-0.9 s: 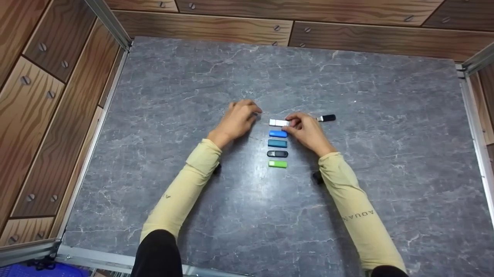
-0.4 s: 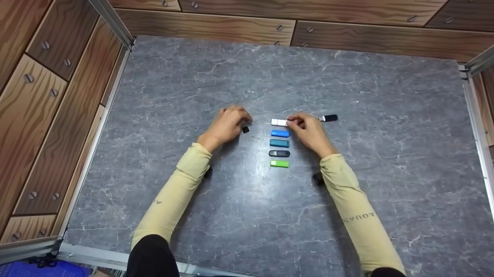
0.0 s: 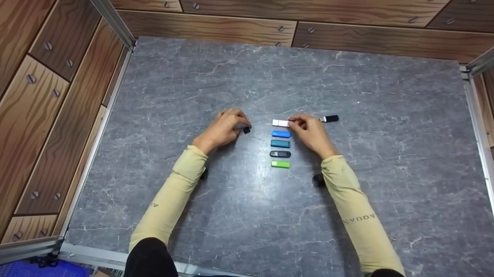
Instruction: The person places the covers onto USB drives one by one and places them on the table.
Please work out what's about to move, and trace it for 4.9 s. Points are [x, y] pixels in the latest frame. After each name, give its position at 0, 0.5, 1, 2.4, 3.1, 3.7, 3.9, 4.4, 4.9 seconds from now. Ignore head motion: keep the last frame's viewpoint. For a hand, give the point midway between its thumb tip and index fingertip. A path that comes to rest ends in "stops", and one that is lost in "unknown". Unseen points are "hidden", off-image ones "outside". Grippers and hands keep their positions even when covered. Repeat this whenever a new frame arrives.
black USB drive: [330, 119] [330, 119] [330, 119] [331, 118] [330, 121] [316, 128] [308, 132] [294, 142] [285, 147]
small black USB cap: [247, 130] [247, 130] [248, 129] [250, 130] [252, 133] [253, 132] [254, 131] [263, 137] [271, 147]
left hand: [254, 132] [255, 135] [256, 133] [259, 134] [260, 137] [261, 136] [262, 135] [269, 143] [276, 153]
right hand: [296, 126] [295, 126] [296, 126] [334, 122] [337, 126] [325, 134] [319, 139] [305, 149] [296, 153]

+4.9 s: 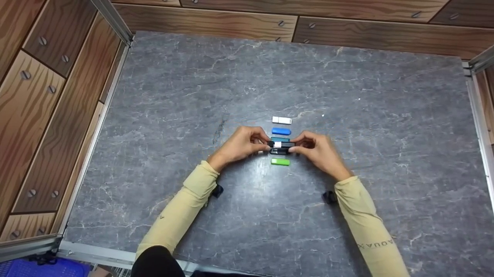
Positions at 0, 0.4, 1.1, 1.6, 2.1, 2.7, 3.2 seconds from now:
black USB drive: [285, 145] [283, 146] [283, 146] [284, 138] [286, 117] [284, 110] [283, 110]
small black USB cap: [271, 144] [273, 146] [275, 145] [275, 137] [277, 116] [275, 110] [274, 110]
left hand: [275, 150] [278, 152] [279, 150] [281, 142] [283, 122] [282, 115] [281, 115]
right hand: [296, 150] [293, 152] [292, 152] [294, 144] [297, 122] [295, 115] [295, 115]

